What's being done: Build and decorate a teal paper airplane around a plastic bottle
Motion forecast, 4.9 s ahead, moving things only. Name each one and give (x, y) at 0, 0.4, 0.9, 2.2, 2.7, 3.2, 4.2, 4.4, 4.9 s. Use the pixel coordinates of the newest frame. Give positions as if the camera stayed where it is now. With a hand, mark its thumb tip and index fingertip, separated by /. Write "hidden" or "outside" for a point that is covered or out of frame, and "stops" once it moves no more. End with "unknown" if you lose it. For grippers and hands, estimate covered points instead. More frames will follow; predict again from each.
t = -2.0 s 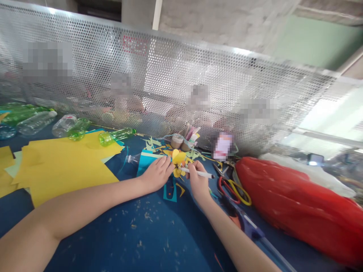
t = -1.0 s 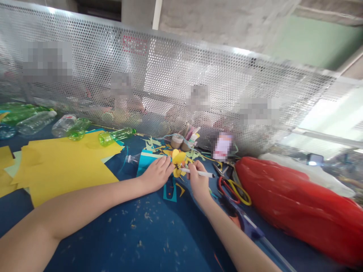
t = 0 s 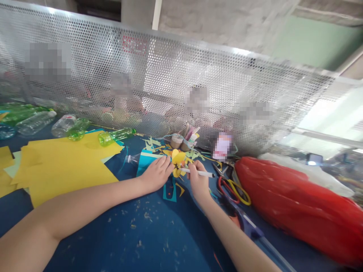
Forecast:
right hand: (190, 163)/(194, 171) (191, 162)/(194, 171) (189, 161)/(192, 170) (190, 161)/(193, 171) (190, 162)/(194, 171) (191, 162)/(194, 171) (189, 162)/(194, 171) (198, 162)/(199, 171) (195, 160)/(197, 161)

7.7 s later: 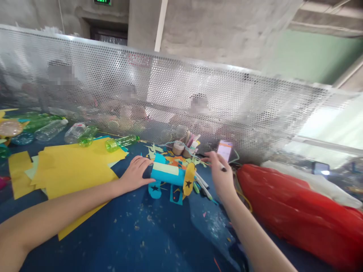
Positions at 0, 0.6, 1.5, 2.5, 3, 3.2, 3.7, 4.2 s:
teal paper bottle airplane: (167, 175) (168, 180) stops
white marker pen: (218, 164) (180, 180) (176, 180) (180, 181) (183, 178) (183, 178) (180, 178) (193, 176)
left hand: (155, 180)/(153, 164) (156, 191)/(158, 176) stops
right hand: (208, 155)/(204, 156) (172, 173)/(176, 177) (168, 172)/(176, 179) (172, 176)/(178, 180) (176, 172)/(183, 177) (176, 171)/(183, 177) (173, 171)/(179, 178) (178, 166)/(184, 173)

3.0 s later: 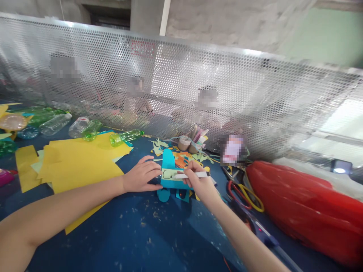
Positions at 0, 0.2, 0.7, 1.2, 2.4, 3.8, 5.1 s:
white marker pen: (191, 175) (191, 175) (188, 175) (202, 174) (193, 175) (196, 173) (201, 171)
right hand: (183, 169)/(191, 174) (183, 167)/(191, 174) (180, 167)/(187, 175) (186, 163)/(193, 170) (180, 169)/(187, 173) (183, 167)/(190, 172) (191, 167)/(198, 170)

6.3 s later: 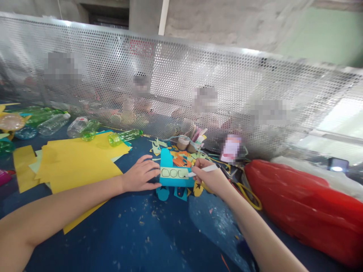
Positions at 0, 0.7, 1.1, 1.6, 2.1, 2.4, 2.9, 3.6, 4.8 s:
white marker pen: (201, 171) (202, 169) (203, 168) (185, 175) stops
right hand: (191, 168)/(197, 172) (192, 165)/(198, 169) (190, 161)/(197, 167) (177, 167)/(182, 173) stops

